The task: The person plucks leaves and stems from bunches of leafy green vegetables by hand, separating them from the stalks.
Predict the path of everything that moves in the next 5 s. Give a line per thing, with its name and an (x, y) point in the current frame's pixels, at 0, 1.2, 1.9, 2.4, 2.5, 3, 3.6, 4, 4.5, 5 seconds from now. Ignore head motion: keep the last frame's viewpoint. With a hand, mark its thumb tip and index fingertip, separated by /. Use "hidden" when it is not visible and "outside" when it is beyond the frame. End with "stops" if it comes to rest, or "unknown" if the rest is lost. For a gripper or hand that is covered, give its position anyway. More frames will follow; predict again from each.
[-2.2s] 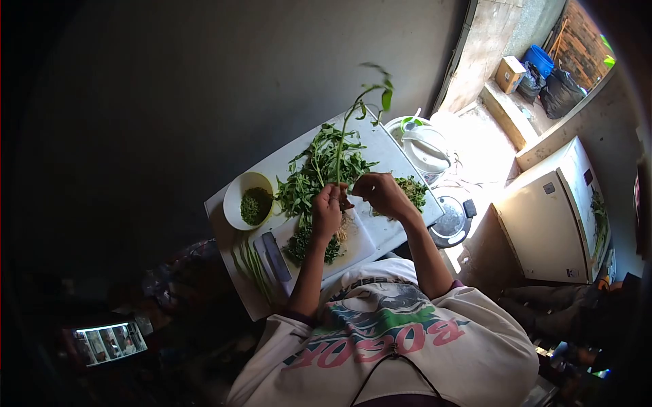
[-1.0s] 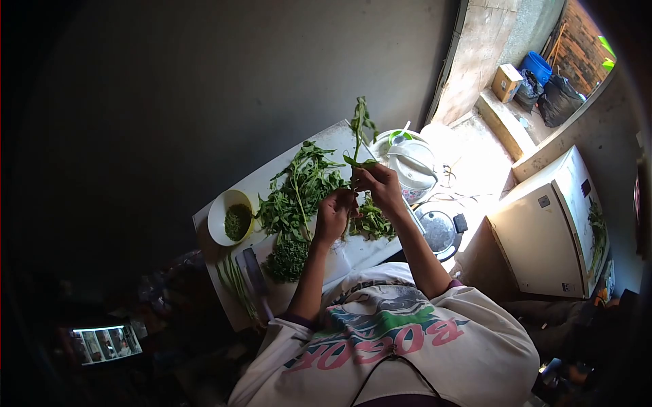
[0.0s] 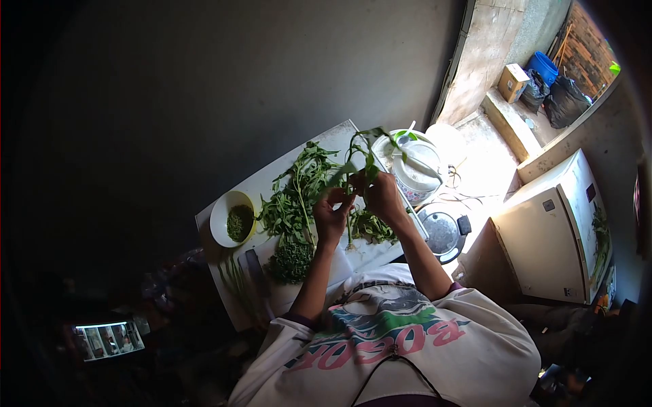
leafy water spinach stalk with roots: (346, 185) (343, 190) (344, 193) (313, 194) (310, 194) (315, 195) (323, 192) (327, 196) (317, 208) (295, 218)
left hand: (353, 195)/(346, 191) (344, 197)/(346, 189) (349, 201)/(348, 191) (309, 191)/(314, 189) (302, 190)/(308, 188) (307, 184)/(315, 181) (318, 185)/(324, 184) (334, 192)/(335, 195) (332, 202)/(329, 201) (303, 204)/(305, 205)
right hand: (358, 186)/(356, 179) (369, 206)/(372, 196) (350, 194)/(352, 191) (383, 164)/(381, 169) (373, 180)/(373, 184) (350, 207)/(346, 201) (363, 179)/(371, 176) (350, 193)/(342, 184) (337, 195)/(337, 190) (320, 165)/(321, 162)

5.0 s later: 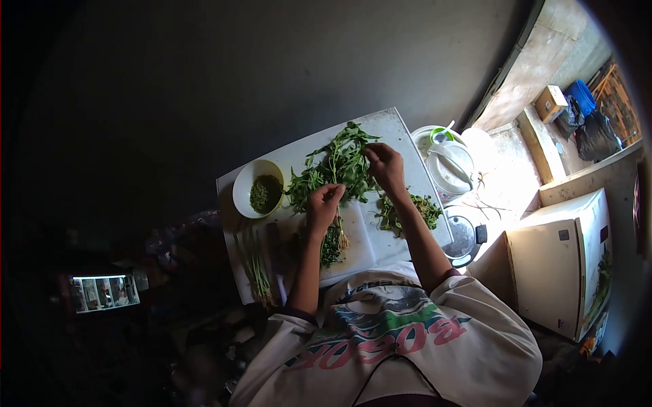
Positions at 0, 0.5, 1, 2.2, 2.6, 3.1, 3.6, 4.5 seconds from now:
leafy water spinach stalk with roots: (334, 201) (335, 207) (288, 269) (241, 257) hidden hidden hidden hidden
leafy water spinach stalk with roots: hidden hidden hidden (321, 209) (332, 198) (337, 205) (342, 201) (330, 186)
left hand: (343, 188)/(344, 189) (338, 199)/(341, 202) (301, 241)/(302, 242) (264, 254)/(259, 247) (285, 248)/(281, 241) (320, 223)/(322, 217) (346, 206)/(345, 197) (332, 212)/(332, 201)
right hand: (367, 151)/(367, 147) (344, 201)/(339, 196) (315, 212)/(314, 215) (324, 222)/(330, 216) (339, 218)/(349, 210) (350, 215)/(340, 205) (348, 225)/(346, 216) (341, 178)/(345, 158)

